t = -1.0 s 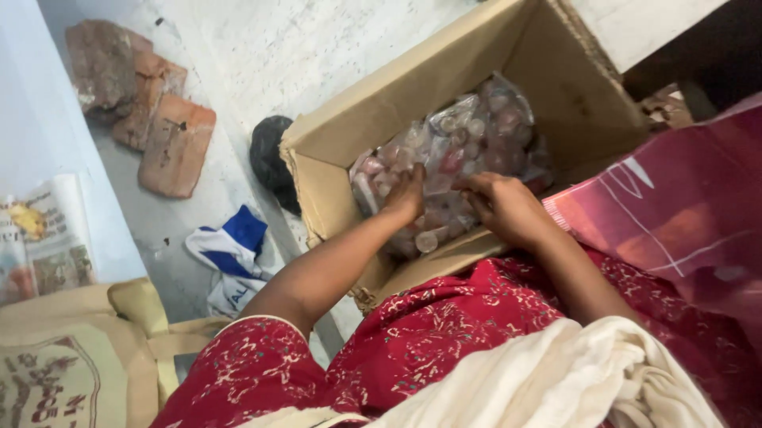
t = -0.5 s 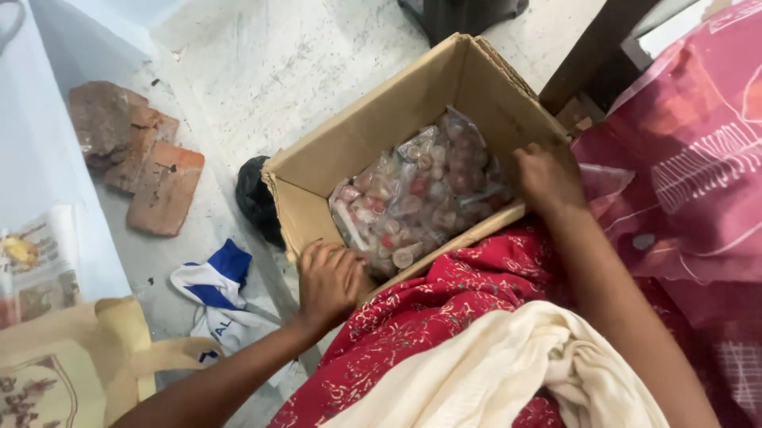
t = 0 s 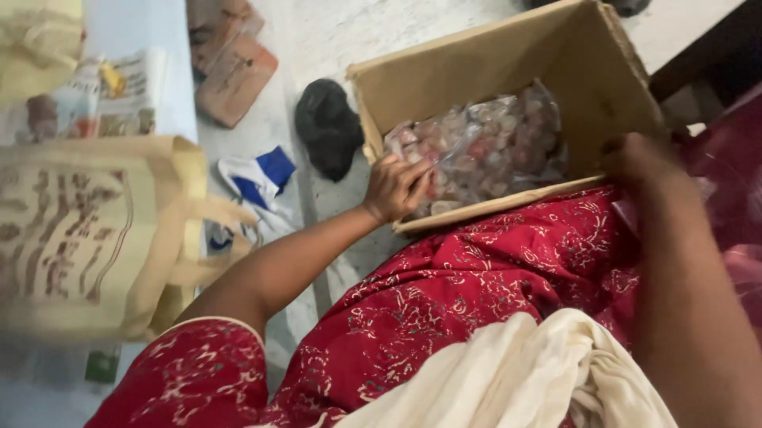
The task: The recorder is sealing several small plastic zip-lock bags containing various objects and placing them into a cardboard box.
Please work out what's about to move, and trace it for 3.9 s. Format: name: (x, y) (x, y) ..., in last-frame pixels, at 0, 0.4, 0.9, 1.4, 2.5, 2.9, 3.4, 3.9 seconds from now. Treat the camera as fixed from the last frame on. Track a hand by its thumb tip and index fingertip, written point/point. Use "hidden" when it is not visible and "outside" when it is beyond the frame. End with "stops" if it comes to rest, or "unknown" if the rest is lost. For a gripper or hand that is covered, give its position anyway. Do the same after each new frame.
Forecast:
open cardboard box: (500, 119) (499, 136) (508, 123) (474, 93) outside stops
left hand: (427, 176)/(432, 164) (432, 164)/(435, 158) (434, 167)/(439, 160) (383, 178)/(378, 178) outside outside outside outside
right hand: (608, 165)/(605, 152) (612, 162)/(620, 154) (628, 142)/(633, 133) (594, 147)/(589, 112) unknown

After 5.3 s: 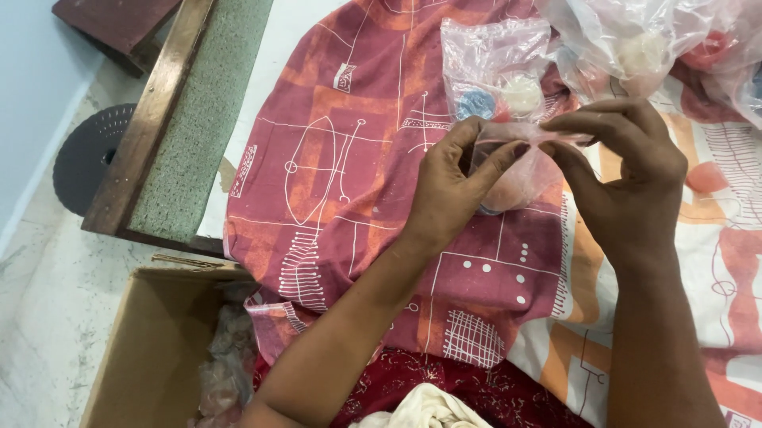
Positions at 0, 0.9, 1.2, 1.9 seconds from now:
small zip-lock bag with pink and blue round objects: (514, 166) (509, 186) (499, 187) (496, 184)
left hand: (515, 148)/(513, 143) (462, 120)/(509, 150) (517, 155)/(520, 157) (509, 150)/(509, 153)
right hand: (541, 152)/(555, 123) (541, 149)/(551, 143) (547, 150)/(557, 150) (539, 155)/(537, 170)

